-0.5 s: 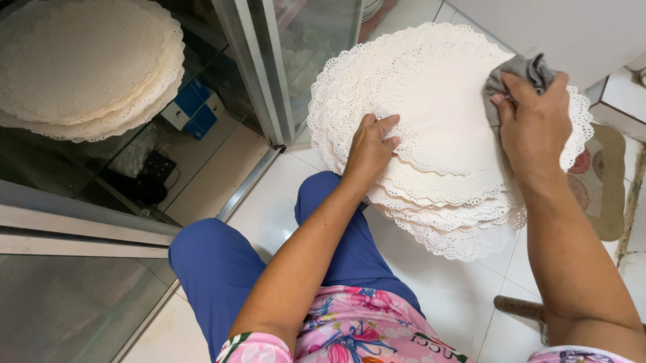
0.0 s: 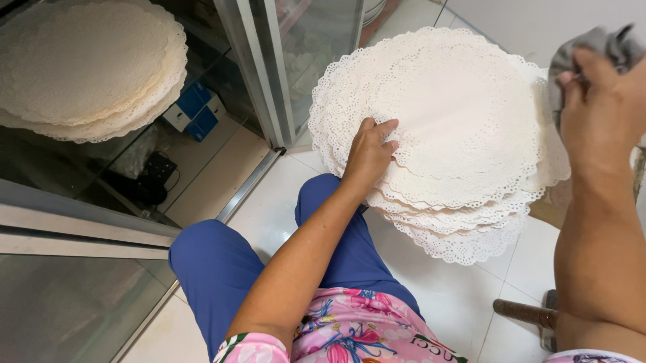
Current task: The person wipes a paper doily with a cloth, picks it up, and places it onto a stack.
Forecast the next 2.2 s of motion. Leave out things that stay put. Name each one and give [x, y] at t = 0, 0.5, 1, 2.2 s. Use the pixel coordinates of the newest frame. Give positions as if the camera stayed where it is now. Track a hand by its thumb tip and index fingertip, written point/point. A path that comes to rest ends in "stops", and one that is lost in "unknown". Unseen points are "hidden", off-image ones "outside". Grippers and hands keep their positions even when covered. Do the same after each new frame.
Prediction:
crumpled gray cloth: [591, 61] [412, 120] [454, 104] [392, 73]
left hand: [393, 142]/[394, 121] [393, 147]/[393, 134] [391, 142]/[392, 122] [392, 143]/[393, 120]
right hand: [564, 72]/[572, 54] [401, 135]/[399, 117] [438, 120]/[441, 103] [381, 90]/[378, 70]

